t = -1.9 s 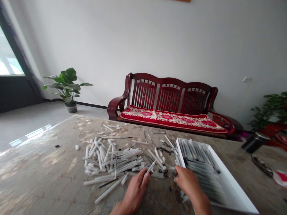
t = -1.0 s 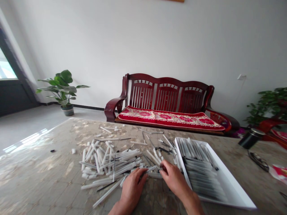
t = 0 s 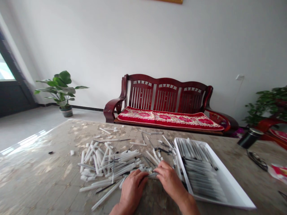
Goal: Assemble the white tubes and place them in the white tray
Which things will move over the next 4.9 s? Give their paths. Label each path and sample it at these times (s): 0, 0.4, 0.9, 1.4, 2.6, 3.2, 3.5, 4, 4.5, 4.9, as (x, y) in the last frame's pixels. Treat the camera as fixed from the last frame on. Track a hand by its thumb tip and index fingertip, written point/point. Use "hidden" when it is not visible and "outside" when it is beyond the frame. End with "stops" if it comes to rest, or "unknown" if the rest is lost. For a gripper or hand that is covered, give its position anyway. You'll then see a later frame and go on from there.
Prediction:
translucent white pen tube: (151, 175) (153, 178) (155, 183) (154, 180) hidden hidden hidden hidden hidden hidden
left hand: (145, 178)/(149, 177) (147, 180)/(150, 180) (152, 184)/(153, 187) (151, 182)/(153, 182) (145, 178)/(150, 177) (151, 189)/(150, 196) (150, 189)/(150, 196) (149, 184)/(150, 191) (147, 182)/(150, 186) (147, 183)/(150, 186)
right hand: (160, 175)/(152, 174) (159, 181)/(155, 181) (162, 192)/(159, 189) (159, 182)/(155, 182) unknown

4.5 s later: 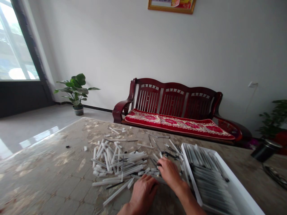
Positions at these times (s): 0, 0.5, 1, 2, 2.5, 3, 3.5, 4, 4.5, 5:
translucent white pen tube: hidden hidden hidden hidden hidden hidden (150, 172) (150, 170) (158, 176) (156, 174)
left hand: (154, 185)/(157, 189) (154, 186)/(157, 190) (153, 185)/(156, 188) (149, 184)/(156, 175) (150, 179)/(156, 175) (151, 182)/(156, 179) (150, 171)/(151, 174) (149, 171)/(152, 170) (154, 176)/(158, 175) (153, 178)/(158, 175)

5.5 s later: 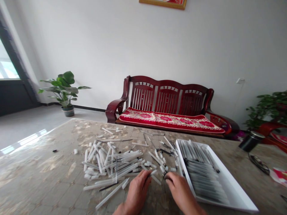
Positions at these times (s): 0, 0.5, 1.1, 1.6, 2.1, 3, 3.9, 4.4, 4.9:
translucent white pen tube: (152, 173) (154, 175) (155, 175) (155, 175) (155, 178) (156, 180) (158, 180) hidden hidden
left hand: (149, 177)/(154, 176) (150, 180)/(154, 180) (150, 180)/(155, 180) (150, 180)/(155, 179) (151, 181)/(155, 183) (150, 182)/(156, 183) (152, 180)/(153, 182) (145, 168)/(142, 159) (150, 171)/(149, 172)
right hand: (168, 180)/(164, 181) (160, 173)/(158, 174) (162, 172)/(160, 171) (160, 172)/(158, 174) (160, 173)/(160, 181) (161, 175)/(160, 185) (164, 173)/(165, 189) (167, 172)/(163, 178) (160, 174)/(156, 187)

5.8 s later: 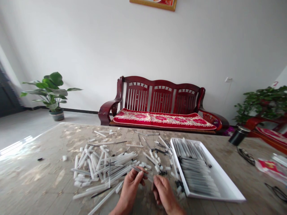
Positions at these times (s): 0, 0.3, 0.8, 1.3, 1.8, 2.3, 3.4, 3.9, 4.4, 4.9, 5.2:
translucent white pen tube: (138, 170) (133, 167) (137, 166) (147, 172) (148, 174) (150, 174) (150, 175) (151, 174) (151, 176) (152, 181) (153, 181)
left hand: (144, 171)/(144, 173) (137, 166)/(139, 175) (142, 170)/(142, 176) (143, 177)/(147, 176) (144, 179)/(147, 177) (144, 179)/(148, 178) (145, 180)/(149, 179) (145, 179)/(148, 178) (145, 180)/(149, 178) (145, 183)/(150, 185) (145, 183)/(151, 183)
right hand: (154, 175)/(152, 190) (159, 173)/(156, 170) (160, 178)/(155, 168) (165, 175)/(160, 170) (162, 169)/(161, 169) (162, 168)/(161, 167) (160, 169)/(160, 168) (157, 174)/(155, 170) (159, 174)/(154, 173) (158, 181)/(155, 183) (160, 180)/(155, 183)

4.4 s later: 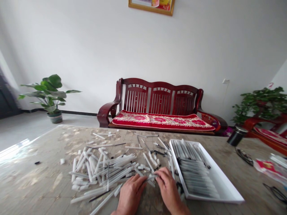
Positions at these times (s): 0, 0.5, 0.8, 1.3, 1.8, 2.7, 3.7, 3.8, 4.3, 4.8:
translucent white pen tube: (150, 178) (151, 184) (152, 183) (158, 183) (189, 156) hidden hidden hidden hidden hidden
left hand: (144, 183)/(148, 181) (144, 185)/(149, 187) (144, 185)/(150, 186) (148, 187)/(150, 177) (145, 181)/(149, 182) (144, 185)/(149, 185) (141, 173)/(142, 170) (141, 173)/(142, 173) (140, 174)/(141, 173) (140, 175)/(142, 173)
right hand: (158, 176)/(153, 175) (157, 183)/(153, 185) (159, 182)/(154, 185) (172, 183)/(168, 185) (198, 156)/(194, 155) (174, 161)/(170, 160) (149, 186)/(146, 187) (147, 187)/(145, 189) (155, 166)/(152, 162) (155, 168)/(150, 163)

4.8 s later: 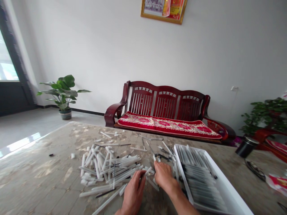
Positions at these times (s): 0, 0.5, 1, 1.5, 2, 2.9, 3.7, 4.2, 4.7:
translucent white pen tube: (148, 171) (150, 174) (150, 174) (145, 170) (151, 177) stops
thin black pen refill: hidden hidden (154, 166) (160, 170) hidden hidden hidden hidden hidden
left hand: (145, 177)/(147, 175) (147, 179)/(149, 177) (147, 179)/(149, 177) (143, 175)/(145, 172) (146, 180)/(151, 179) (147, 180)/(151, 178) (149, 182)/(152, 179) (149, 182)/(153, 179) (148, 180)/(150, 178)
right hand: (159, 172)/(154, 166) (160, 174)/(156, 166) (159, 170)/(155, 171) (166, 172)/(161, 173) (169, 175)/(165, 179) (167, 175)/(162, 173) (170, 178)/(164, 179) (160, 182)/(156, 181) (161, 177)/(156, 176)

